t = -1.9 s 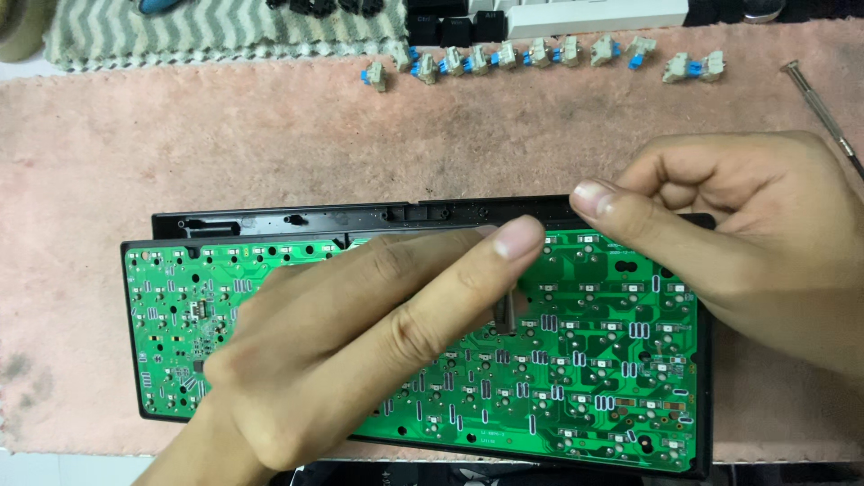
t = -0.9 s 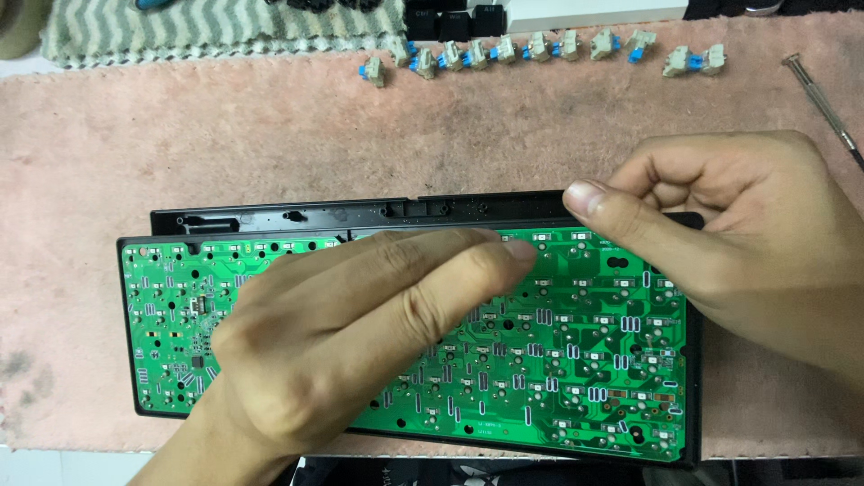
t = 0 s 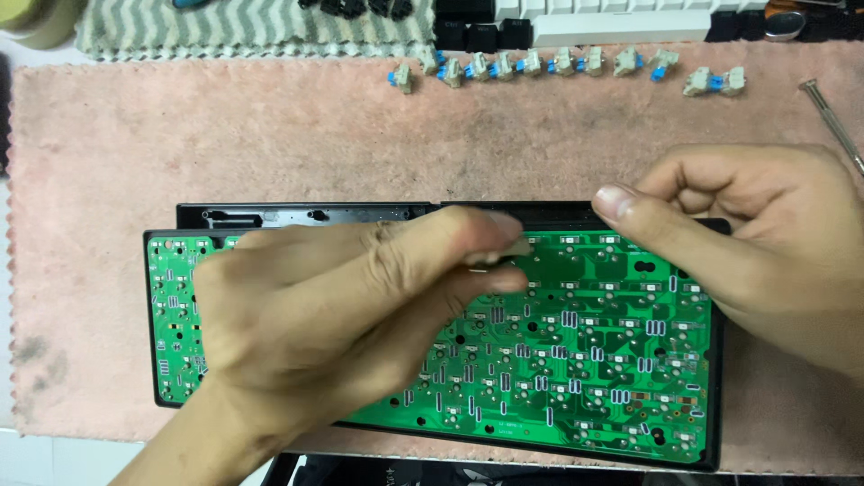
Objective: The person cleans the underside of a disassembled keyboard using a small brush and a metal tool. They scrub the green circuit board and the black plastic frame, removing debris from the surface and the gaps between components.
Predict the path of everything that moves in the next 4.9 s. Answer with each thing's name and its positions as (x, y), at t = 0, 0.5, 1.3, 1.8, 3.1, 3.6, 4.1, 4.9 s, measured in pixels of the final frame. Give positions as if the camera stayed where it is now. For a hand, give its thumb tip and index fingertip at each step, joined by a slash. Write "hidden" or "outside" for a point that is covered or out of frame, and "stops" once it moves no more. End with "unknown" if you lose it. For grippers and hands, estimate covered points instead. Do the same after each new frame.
pink paw-shaped nail clipper: (497, 254) (472, 201) (482, 160) (476, 139) (454, 129) stops
small silver precision screwdriver: hidden hidden hidden (733, 239) (734, 290) (751, 340) (729, 327) (670, 340)
left hand: (514, 257)/(498, 226) (489, 249)/(482, 125) (497, 215)/(504, 107) (480, 182)/(479, 69) unknown
right hand: (600, 196)/(631, 258) (596, 215)/(614, 264) (643, 207)/(631, 204) (703, 267)/(714, 232) (737, 305)/(740, 303) (700, 314)/(660, 269) (657, 282)/(645, 265) (613, 293)/(609, 277)

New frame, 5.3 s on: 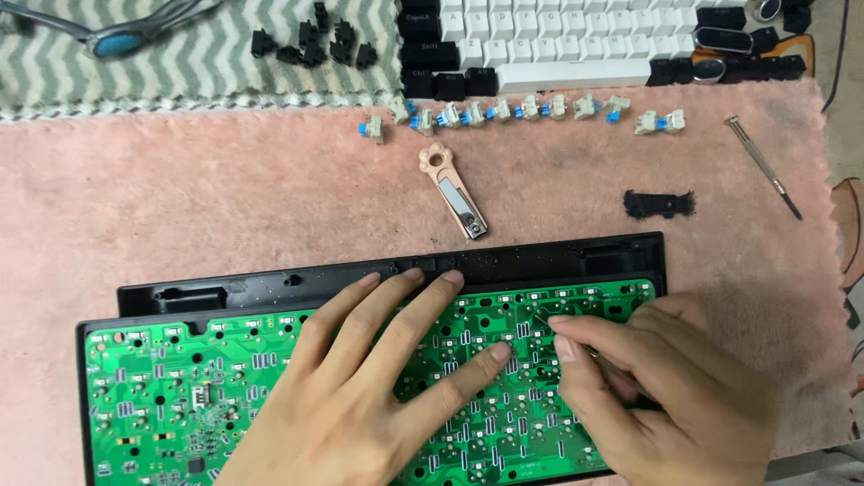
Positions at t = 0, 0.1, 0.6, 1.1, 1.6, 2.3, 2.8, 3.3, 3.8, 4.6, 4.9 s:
small silver precision screwdriver: (610, 369) (600, 359) (583, 363) (580, 357) (539, 322) (535, 323) (536, 318) (533, 319) (530, 322) stops
left hand: outside/(509, 346) (496, 472)/(505, 344) (470, 387)/(506, 343) (471, 391)/(506, 340) (468, 387)/(506, 338) (480, 407)/(508, 336) (470, 395)/(507, 341) (476, 361)/(528, 327) (467, 353)/(530, 317) (455, 353)/(527, 316) (455, 354)/(525, 316)
right hand: (565, 331)/(553, 322) (562, 321)/(550, 316) (562, 327)/(546, 325) (566, 322)/(549, 320) (564, 326)/(544, 324) (560, 336)/(536, 316) (558, 339)/(540, 309) (549, 335)/(535, 313) stops

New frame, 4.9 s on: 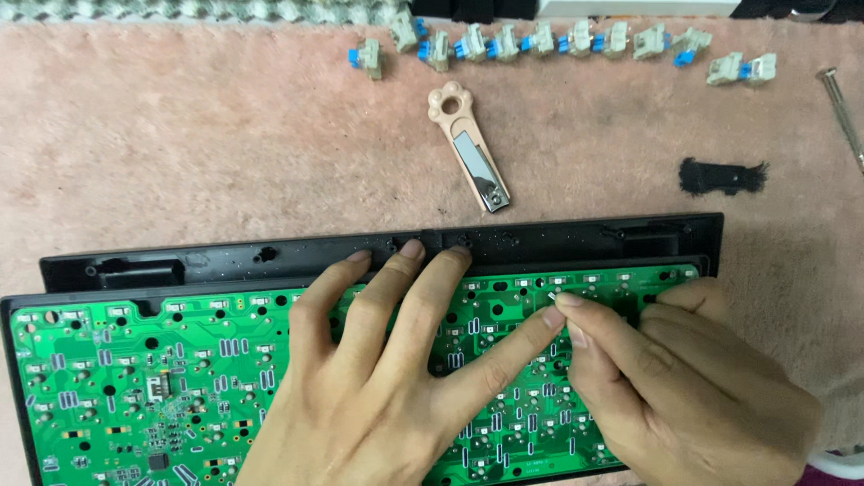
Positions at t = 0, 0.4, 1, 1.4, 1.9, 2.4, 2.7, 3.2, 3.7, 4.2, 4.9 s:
small silver precision screwdriver: (556, 298) (558, 300) (556, 297) (558, 301) (556, 301) (674, 355) (786, 249) (846, 305) (805, 404) (754, 296) (640, 350)
left hand: (474, 336)/(562, 293) (477, 343)/(563, 293) (477, 344)/(561, 295) (474, 344)/(563, 292) (471, 345)/(565, 295) outside/(564, 313) outside/(595, 328) outside/(618, 335) outside/(604, 348) outside/(583, 337) outside/(550, 317)
right hand: (583, 308)/(565, 295) (582, 312)/(565, 299) (584, 305)/(564, 299) (584, 314)/(565, 298) (583, 310)/(567, 299) (622, 328)/(604, 271) (799, 275)/(779, 245) outside/(861, 297) (752, 365)/(737, 325) (762, 319)/(740, 288) (597, 313)/(577, 297)

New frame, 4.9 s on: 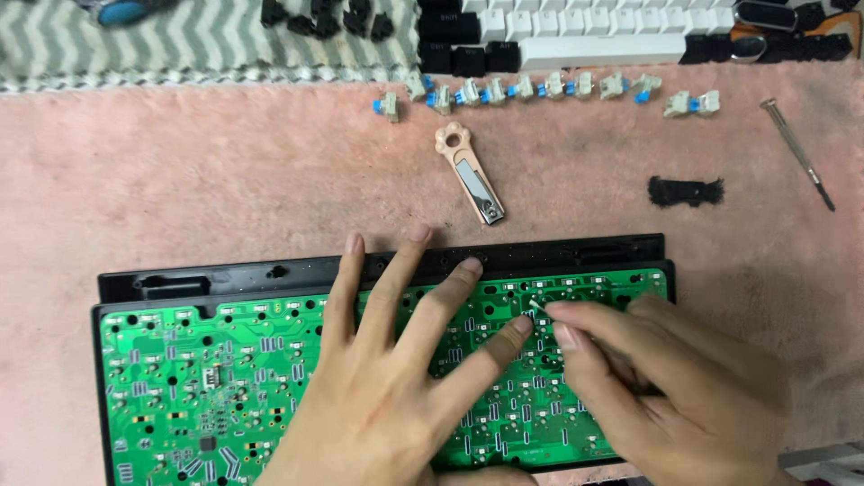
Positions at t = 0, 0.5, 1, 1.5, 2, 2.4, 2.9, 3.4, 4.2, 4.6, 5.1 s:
small silver precision screwdriver: (607, 351) (697, 316) (656, 252) (652, 283) (639, 284) (640, 284) (645, 292) (650, 306) (635, 318) (626, 335) (640, 326)
left hand: (545, 468)/(528, 323) (549, 446)/(525, 316) (552, 449)/(539, 289) (557, 438)/(523, 314) (545, 439)/(534, 303) (543, 433)/(530, 303) (532, 431)/(529, 302) (530, 428)/(526, 304) (529, 431)/(521, 303) (520, 436)/(522, 303) (539, 441)/(518, 301)
right hand: (572, 320)/(554, 308) (621, 317)/(619, 296) (615, 246)/(634, 234) (587, 283)/(646, 270) (574, 280)/(620, 267) (579, 274)/(617, 280) (576, 277)/(592, 289) (570, 286)/(565, 308) (560, 295)/(572, 325) (555, 307)/(582, 322) (569, 304)/(600, 315)

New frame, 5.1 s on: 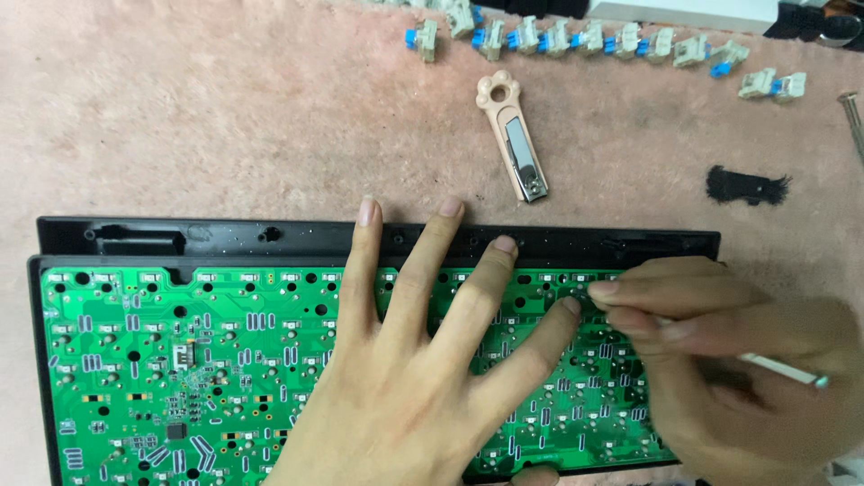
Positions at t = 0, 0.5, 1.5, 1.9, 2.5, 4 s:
small silver precision screwdriver: (709, 342) (706, 327) (691, 305) (682, 301) (735, 257) (833, 293)
left hand: (595, 474)/(574, 301) (558, 389)/(573, 302) outside/(575, 301) (548, 428)/(581, 311) (575, 461)/(609, 321) unknown
right hand: (615, 307)/(662, 324) (618, 295)/(668, 321) (631, 293)/(630, 298) (618, 291)/(618, 309) (668, 276)/(666, 263) (753, 310)/(724, 288)

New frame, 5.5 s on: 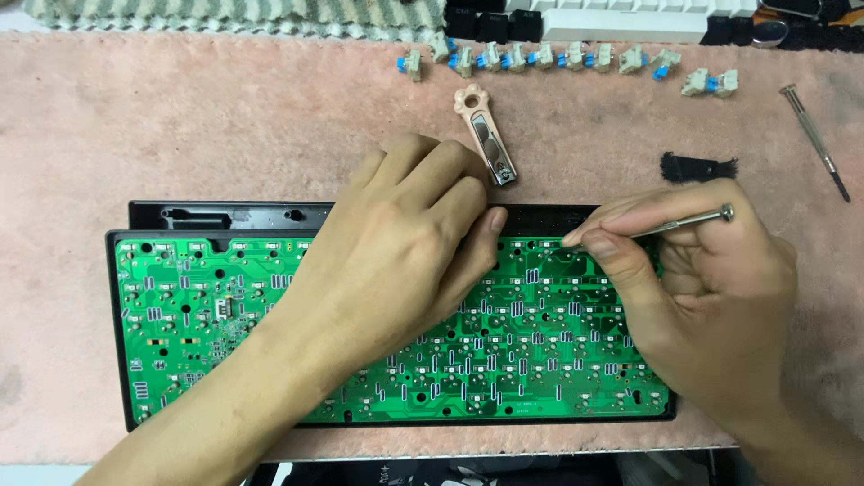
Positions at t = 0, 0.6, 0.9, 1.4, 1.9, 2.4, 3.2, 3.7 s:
small silver precision screwdriver: (653, 228) (645, 239) (646, 234) (644, 304) (636, 354) (643, 360) (654, 367) (649, 348)
green keyboard circuit board in black frame: (389, 329) (389, 329) (389, 329) (406, 325) (401, 332) (399, 353) (385, 346) (384, 341)
left hand: (505, 213)/(468, 221) (505, 209)/(468, 219) (563, 246)/(483, 225) (635, 322)/(491, 233) (666, 416)/(516, 265) (696, 432)/(506, 287) (574, 345)/(501, 283) (642, 387)/(491, 293)
right hand: (588, 230)/(618, 224) (576, 239)/(601, 234) (599, 237)/(599, 233) (612, 288)/(589, 286) (614, 361)/(582, 307) (675, 414)/(588, 315) (597, 355)/(617, 318) (606, 331)/(617, 303)

